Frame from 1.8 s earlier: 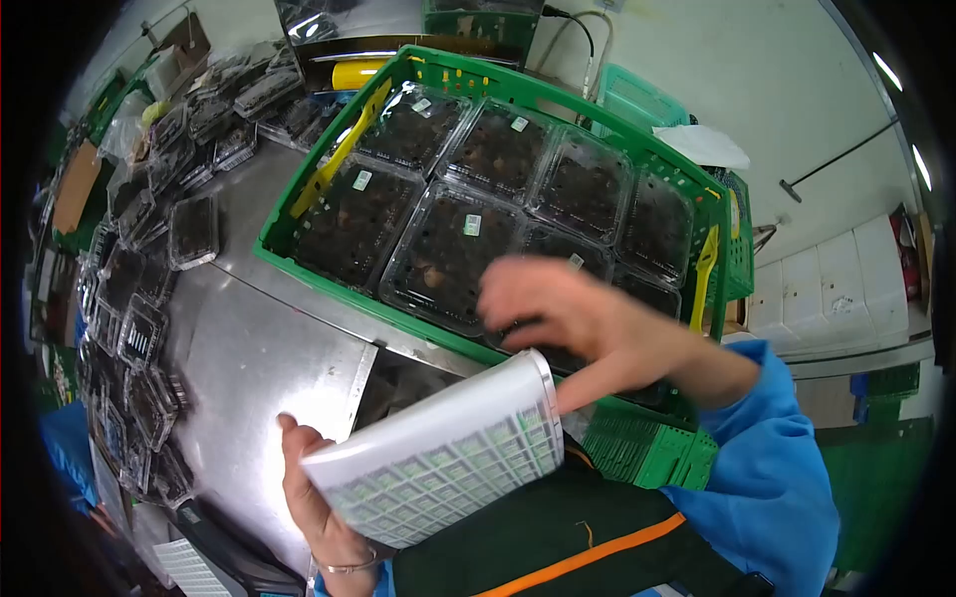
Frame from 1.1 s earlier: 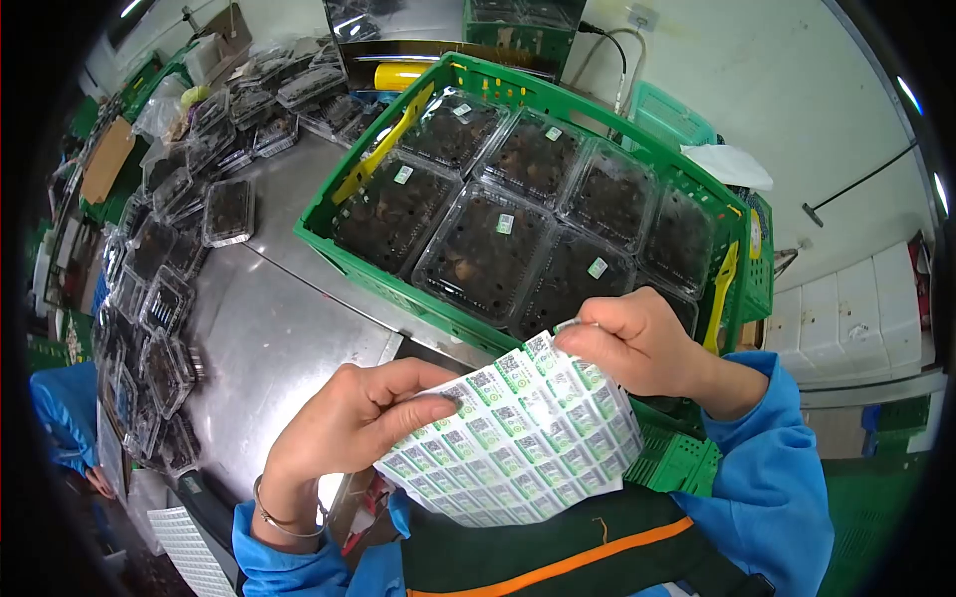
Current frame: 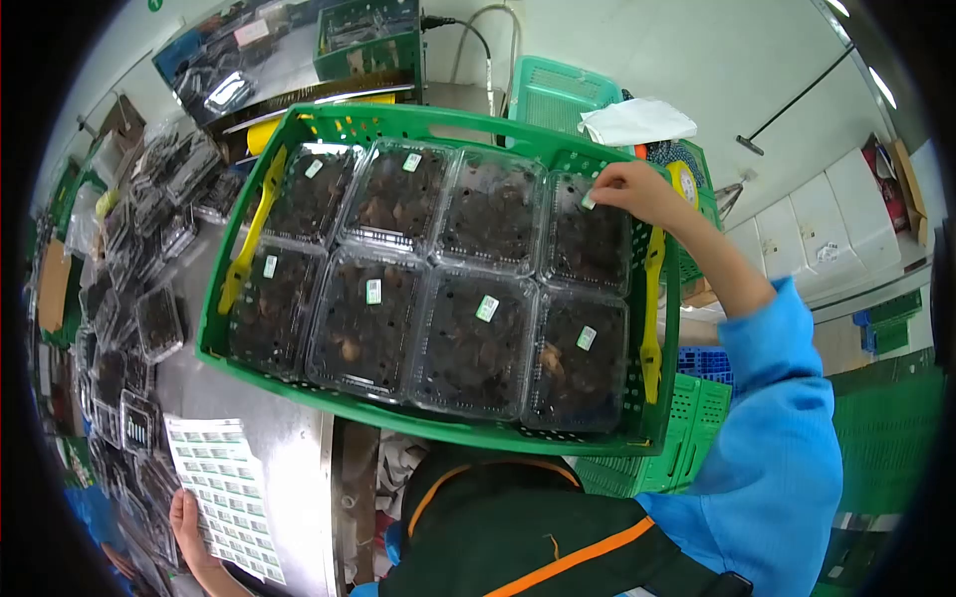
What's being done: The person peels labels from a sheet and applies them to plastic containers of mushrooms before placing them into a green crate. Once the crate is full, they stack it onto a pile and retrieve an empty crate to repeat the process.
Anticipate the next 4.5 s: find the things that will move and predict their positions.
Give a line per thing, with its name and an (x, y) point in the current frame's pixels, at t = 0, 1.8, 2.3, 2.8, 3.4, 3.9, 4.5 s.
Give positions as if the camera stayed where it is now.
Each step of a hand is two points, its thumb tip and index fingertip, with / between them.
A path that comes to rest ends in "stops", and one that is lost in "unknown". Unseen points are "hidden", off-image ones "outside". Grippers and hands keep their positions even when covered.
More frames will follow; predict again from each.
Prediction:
green plastic crate: (436, 281) hidden outside outside outside (695, 595) hidden
green plastic crate: hidden (710, 440) (710, 440) (710, 440) (710, 440) (710, 440) (656, 441)
small label sticker: (589, 200) (705, 557) (705, 557) hidden hidden hidden hidden

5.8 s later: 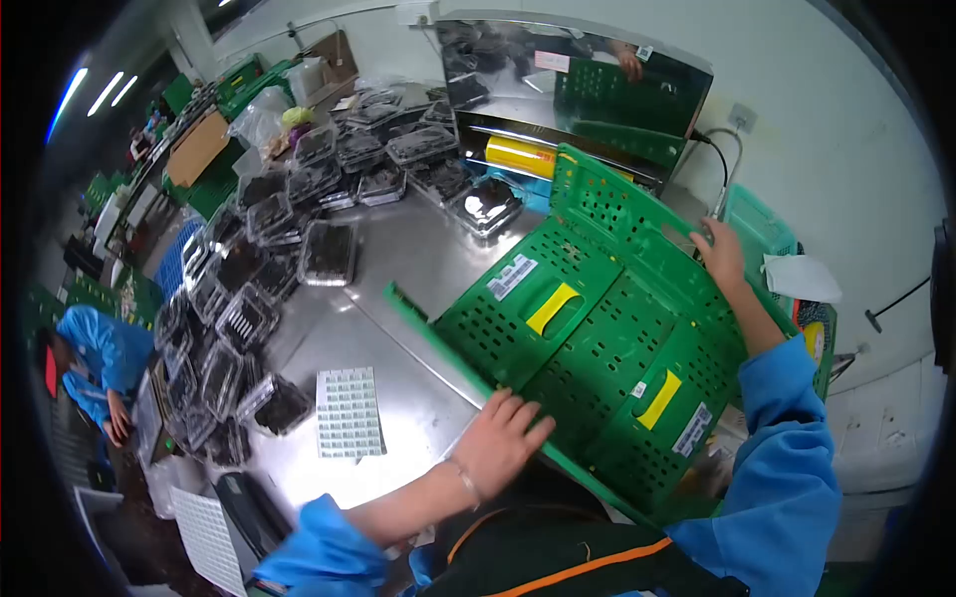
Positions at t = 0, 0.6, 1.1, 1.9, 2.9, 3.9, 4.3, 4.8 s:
green plastic crate: (597, 343) (590, 360) (588, 379) (599, 331) (595, 334) (579, 306) stops
clear mushroom container: (275, 403) (275, 403) (275, 403) (275, 403) (275, 403) (275, 403) (250, 427) (261, 385)
clear mushroom container: hidden hidden hidden hidden hidden hidden (176, 411) (204, 415)
left hand: (523, 432)/(538, 408) (549, 395)/(535, 379) (527, 398)/(523, 388) (552, 314)/(550, 309) (466, 212)/(456, 201) unknown
right hand: (698, 238)/(700, 225) (605, 422)/(608, 413) (618, 436)/(618, 430) (718, 274)/(709, 238) (755, 423)/(764, 399) unknown

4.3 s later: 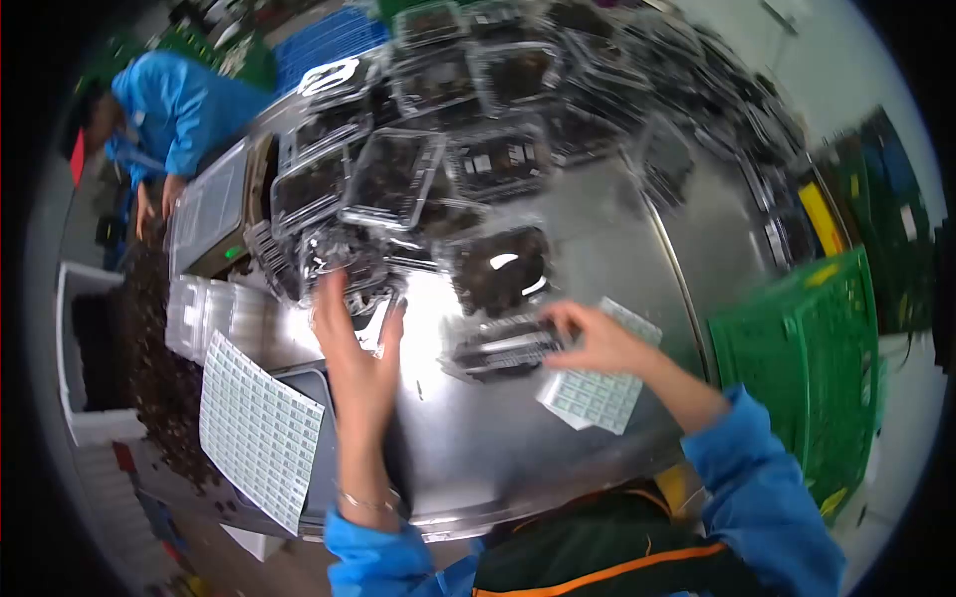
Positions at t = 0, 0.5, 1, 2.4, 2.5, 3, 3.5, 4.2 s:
clear mushroom container: (505, 346) (538, 278) (465, 311) (851, 413) (850, 439) (831, 407) hidden hidden
clear mushroom container: (347, 261) (345, 254) (465, 402) (844, 368) (837, 337) (817, 306) hidden hidden
clear mushroom container: (663, 158) (663, 158) (663, 158) (663, 158) (663, 158) (663, 158) (667, 165) (678, 242)
clear mushroom container: (499, 160) (499, 160) (499, 160) (499, 160) (499, 160) (499, 160) (531, 160) (619, 305)
left hand: (387, 314)/(333, 275) (347, 278)/(340, 295) (478, 443)/(470, 424) (851, 357)/(835, 354) (847, 331)/(830, 324) (825, 355)/(836, 337) (538, 182)/(492, 140) (536, 296)/(481, 260)
right hand: (551, 357)/(566, 323) (554, 252)/(543, 218) (486, 278)/(456, 226) (841, 432)/(831, 423) (841, 456)/(832, 448) (837, 412)/(846, 409) (678, 161)/(676, 182) (721, 233)/(703, 230)

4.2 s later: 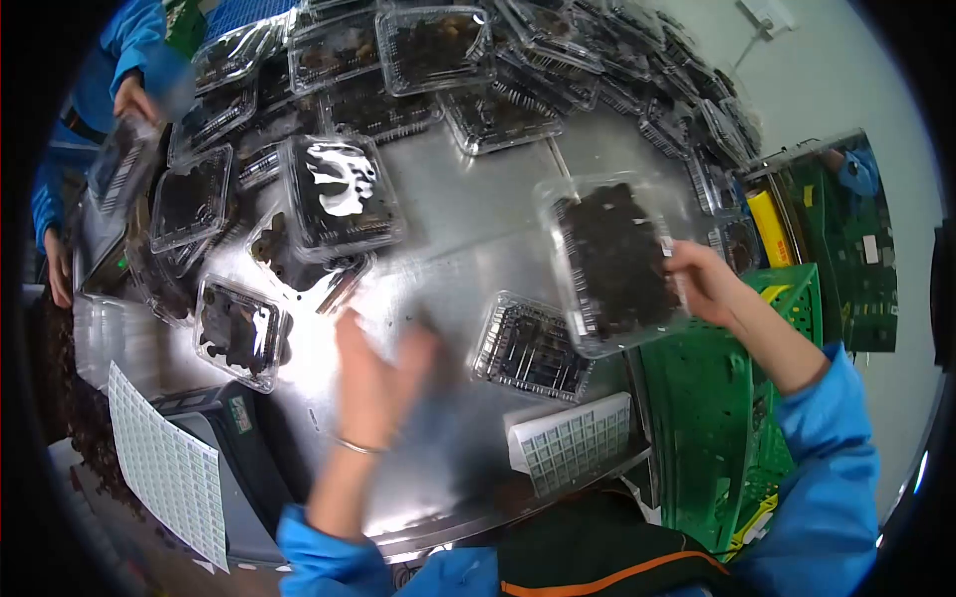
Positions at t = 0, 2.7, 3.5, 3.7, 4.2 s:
clear mushroom container: (341, 194) (341, 194) (341, 194) (341, 194) (404, 263)
clear mushroom container: hidden hidden (552, 81) (552, 81) (527, 139)
left hand: (428, 336)/(361, 288) (714, 349)/(722, 317) (768, 422)/(764, 417) (490, 268)/(459, 225) (350, 283)/(270, 278)
right hand: (671, 262)/(647, 254) (702, 498)/(695, 492) (821, 399)/(817, 382) (725, 207)/(701, 187) (545, 135)/(537, 131)

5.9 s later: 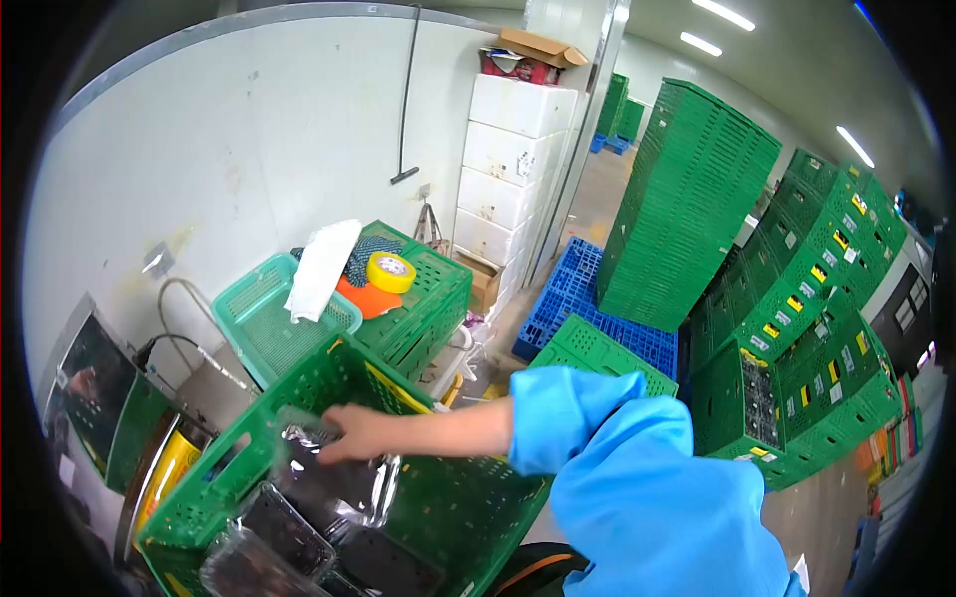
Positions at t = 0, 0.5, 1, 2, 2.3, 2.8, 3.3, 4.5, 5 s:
clear mushroom container: (332, 470) hidden hidden hidden hidden hidden hidden (251, 583) (233, 586)

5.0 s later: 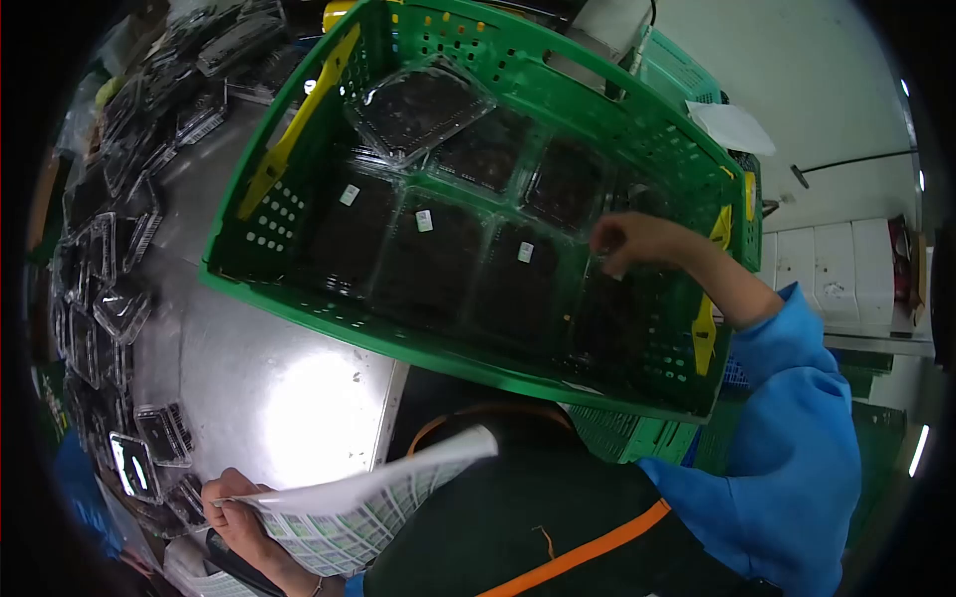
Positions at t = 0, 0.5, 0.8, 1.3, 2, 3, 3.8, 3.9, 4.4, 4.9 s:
sheet of green and white labels: (358, 510) (347, 496) (343, 515) (348, 502) (323, 511) (304, 490) (226, 454) (220, 465) (210, 545) (265, 487)
clear mushroom container: (421, 109) (421, 109) (421, 109) (421, 109) (423, 110) (332, 209) hidden hidden hidden hidden
left hand: (212, 486)/(231, 490) (273, 455)/(285, 444) (288, 500)/(277, 471) (308, 444)/(275, 483) (228, 520)/(229, 493) (209, 532)/(205, 509) (180, 537)/(200, 526) (188, 551)/(196, 532) (211, 574)/(211, 569) (204, 533)/(210, 539)
right hand: (606, 268)/(599, 244) (315, 473)/(267, 423) (284, 490)/(276, 472) (321, 435)/(306, 413) (469, 78)/(493, 59) (370, 55)/(379, 55) (160, 288)/(148, 249) (142, 377)/(103, 300) (166, 472)/(127, 438) (148, 510)/(119, 448)

